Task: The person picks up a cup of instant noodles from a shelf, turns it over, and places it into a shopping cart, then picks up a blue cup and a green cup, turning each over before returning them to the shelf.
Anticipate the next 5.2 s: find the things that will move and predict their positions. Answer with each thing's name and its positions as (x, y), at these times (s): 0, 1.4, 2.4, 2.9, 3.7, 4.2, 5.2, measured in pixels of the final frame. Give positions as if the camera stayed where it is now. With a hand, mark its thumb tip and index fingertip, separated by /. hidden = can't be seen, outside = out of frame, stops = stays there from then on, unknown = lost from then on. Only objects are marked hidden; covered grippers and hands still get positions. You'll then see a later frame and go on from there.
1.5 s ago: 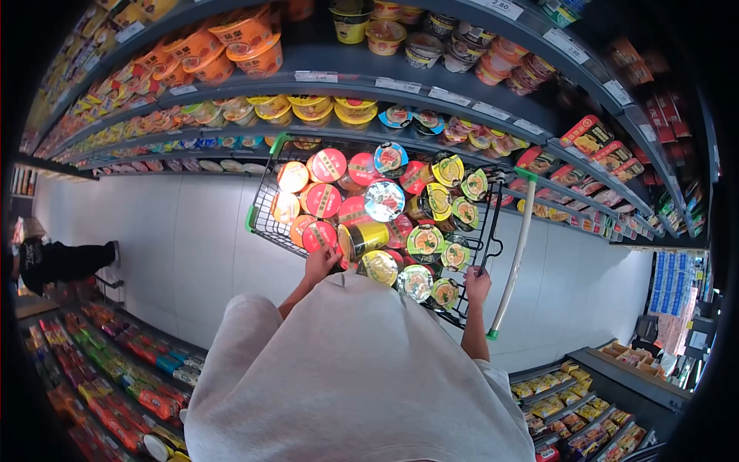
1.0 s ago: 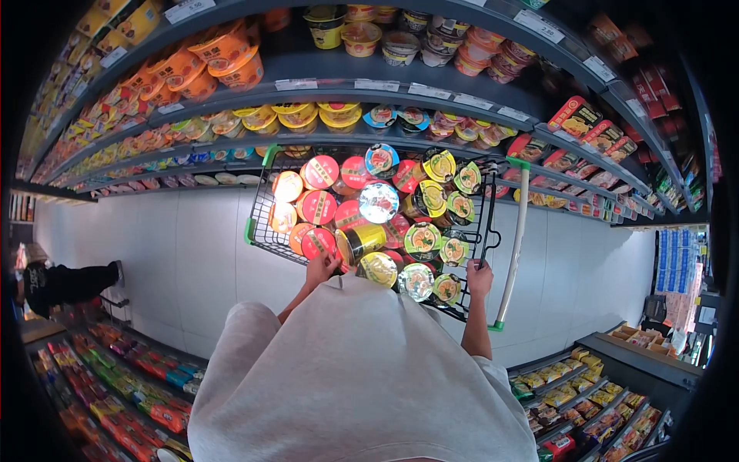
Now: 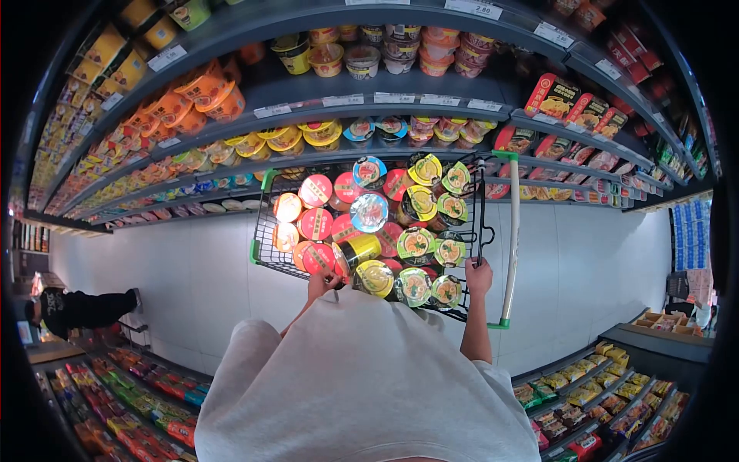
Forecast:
blue noodle cup with black rim: (369, 213) (363, 205) (379, 239) (379, 238) (368, 244) stops
left hand: (339, 278)/(336, 278) (369, 216)/(348, 207) (343, 220)/(352, 217) (342, 217)/(360, 219) (335, 224)/(356, 227) stops
right hand: (468, 259)/(473, 261) (465, 261)/(474, 260) (377, 257)/(402, 227) (381, 249)/(402, 219) (375, 256)/(395, 227) stops

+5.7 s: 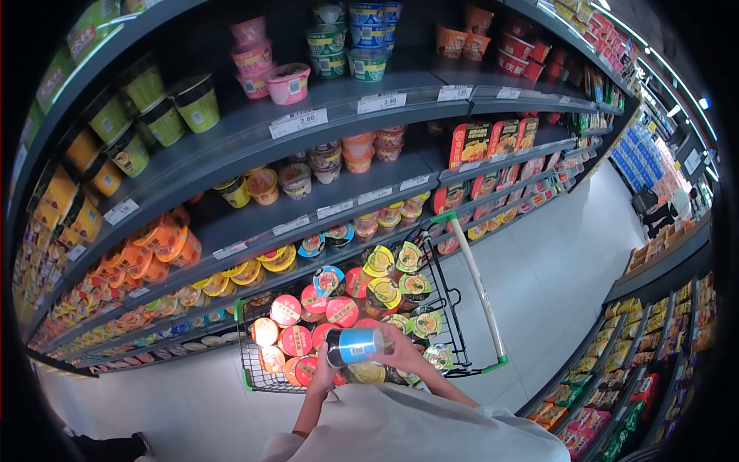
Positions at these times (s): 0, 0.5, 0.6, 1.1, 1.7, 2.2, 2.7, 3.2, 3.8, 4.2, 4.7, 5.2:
blue noodle cup with black rim: (354, 345) (357, 345) (356, 345) (363, 361) (363, 349) (354, 339) (350, 340) (354, 333) (362, 331) (368, 334) (371, 330) (343, 284)
left hand: (322, 342)/(342, 339) (324, 341)/(343, 338) (324, 340)/(343, 337) (335, 354)/(347, 346) (333, 345)/(342, 336) (318, 336)/(338, 329) (324, 338)/(328, 321) (338, 338)/(330, 322) (342, 339)/(333, 320) (357, 353)/(345, 335) (371, 351)/(343, 324) (353, 303)/(324, 277)
right hand: (369, 357)/(376, 326) (372, 356)/(373, 326) (372, 356)/(373, 325) (377, 377)/(378, 345) (378, 365)/(381, 331) (367, 351)/(374, 326) (374, 332)/(365, 341) (376, 331)/(373, 331) (382, 330)/(381, 321) (386, 328)/(386, 317) (396, 326)/(396, 321) (463, 298)/(460, 308)

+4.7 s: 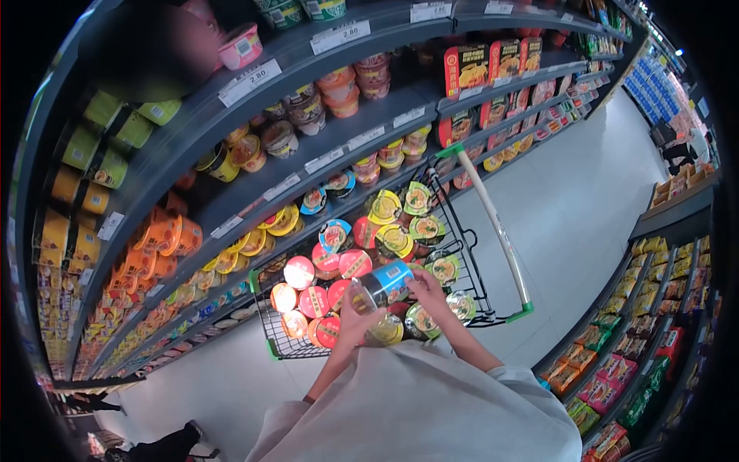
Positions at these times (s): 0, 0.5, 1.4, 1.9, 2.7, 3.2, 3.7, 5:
blue noodle cup with black rim: (382, 285) (344, 240) (341, 181) stops
blue noodle cup with black rim: (335, 236) (335, 236) (335, 236) (335, 236) (335, 236) (329, 236) (337, 274) (453, 340)
left hand: (383, 310)/(352, 282) (356, 260)/(323, 236) (355, 191)/(320, 175) (344, 177)/(326, 171) (347, 215)/(328, 206) (343, 242)/(319, 235) (304, 285)/(306, 275) (425, 345)/(426, 334)
right hand: (407, 279)/(408, 273) (480, 240)/(478, 251) (479, 237)/(477, 250) (478, 236)/(476, 250) (477, 234)/(476, 250) (476, 237)/(475, 249) (457, 248)/(457, 249) (456, 374)/(482, 343)

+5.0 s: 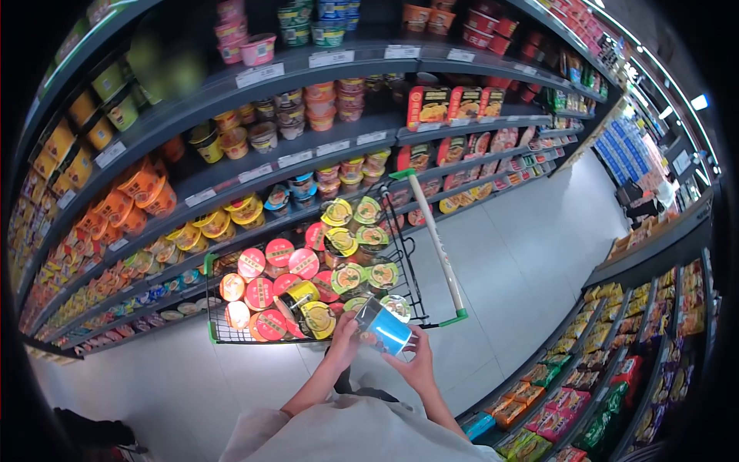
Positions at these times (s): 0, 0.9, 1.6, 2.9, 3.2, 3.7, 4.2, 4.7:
blue noodle cup with black rim: (385, 328) (337, 318) (300, 276) (267, 204) (268, 200) (273, 195) stops
left hand: (355, 321)/(358, 315) (307, 317)/(308, 311) (270, 277)/(272, 275) (280, 204)/(256, 197) (278, 197)/(258, 192) (284, 187)/(262, 178) (281, 199)/(258, 184) (294, 268)/(286, 258)
right hand: (385, 356)/(411, 326) (344, 340)/(361, 313) (304, 288)/(315, 267) (413, 256)/(416, 261) (395, 257)/(405, 262) stops

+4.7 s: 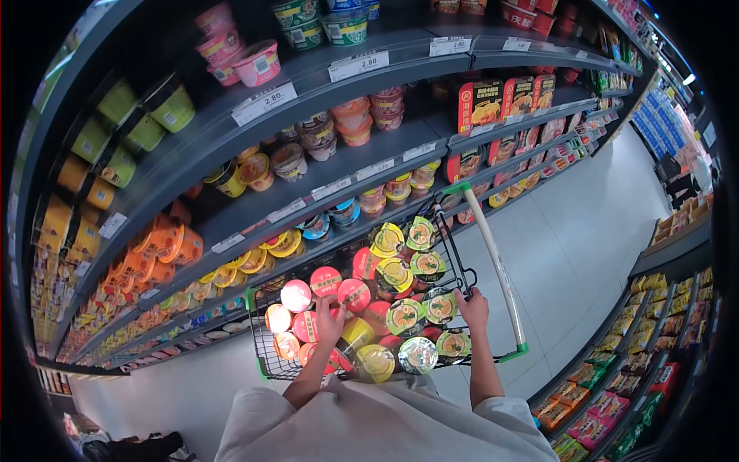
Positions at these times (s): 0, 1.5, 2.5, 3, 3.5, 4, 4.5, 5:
left hand: (344, 308)/(334, 298) (309, 234)/(309, 237) (308, 234)/(310, 238) (340, 221)/(346, 226) (340, 220)/(344, 225) (347, 224)/(349, 227) (361, 342)/(355, 340) (392, 383)/(381, 365)

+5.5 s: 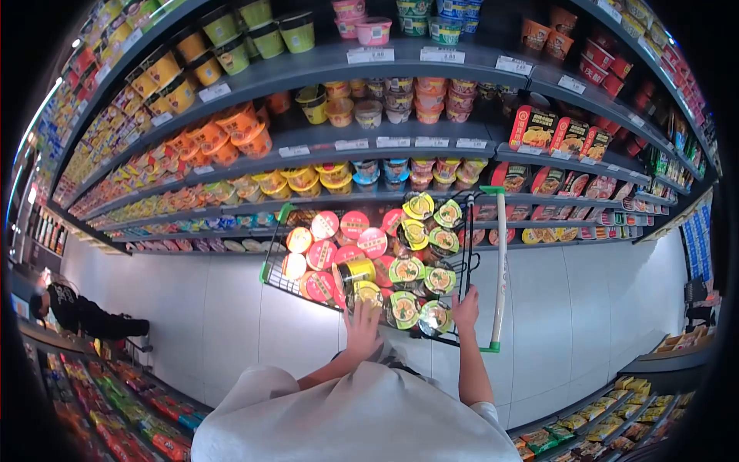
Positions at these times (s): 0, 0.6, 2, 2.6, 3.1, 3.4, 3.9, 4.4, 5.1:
yellow noodle cup with black rim: (354, 273) (354, 273) (354, 273) (354, 273) (354, 273) (314, 270) (302, 256) (314, 259) (324, 260)
wire shopping cart with green corners: (375, 260) (381, 267) (373, 265) (357, 268) (337, 261) (323, 261) (301, 251) stops
left hand: (382, 337)/(378, 308) (375, 328)/(368, 308) (366, 336)/(344, 321) (336, 334)/(322, 323) (301, 279)/(286, 277) (296, 268)/(291, 265) (275, 247)/(281, 254) (269, 237)/(281, 226) (277, 249)/(287, 225)
right hand: (456, 294)/(470, 286) (454, 304)/(460, 306) (443, 305)/(450, 304) (425, 305)/(433, 306) (413, 305)/(420, 308) (412, 307)/(417, 310) (411, 304)/(429, 299) (305, 251)/(314, 250) (322, 249)/(328, 250)

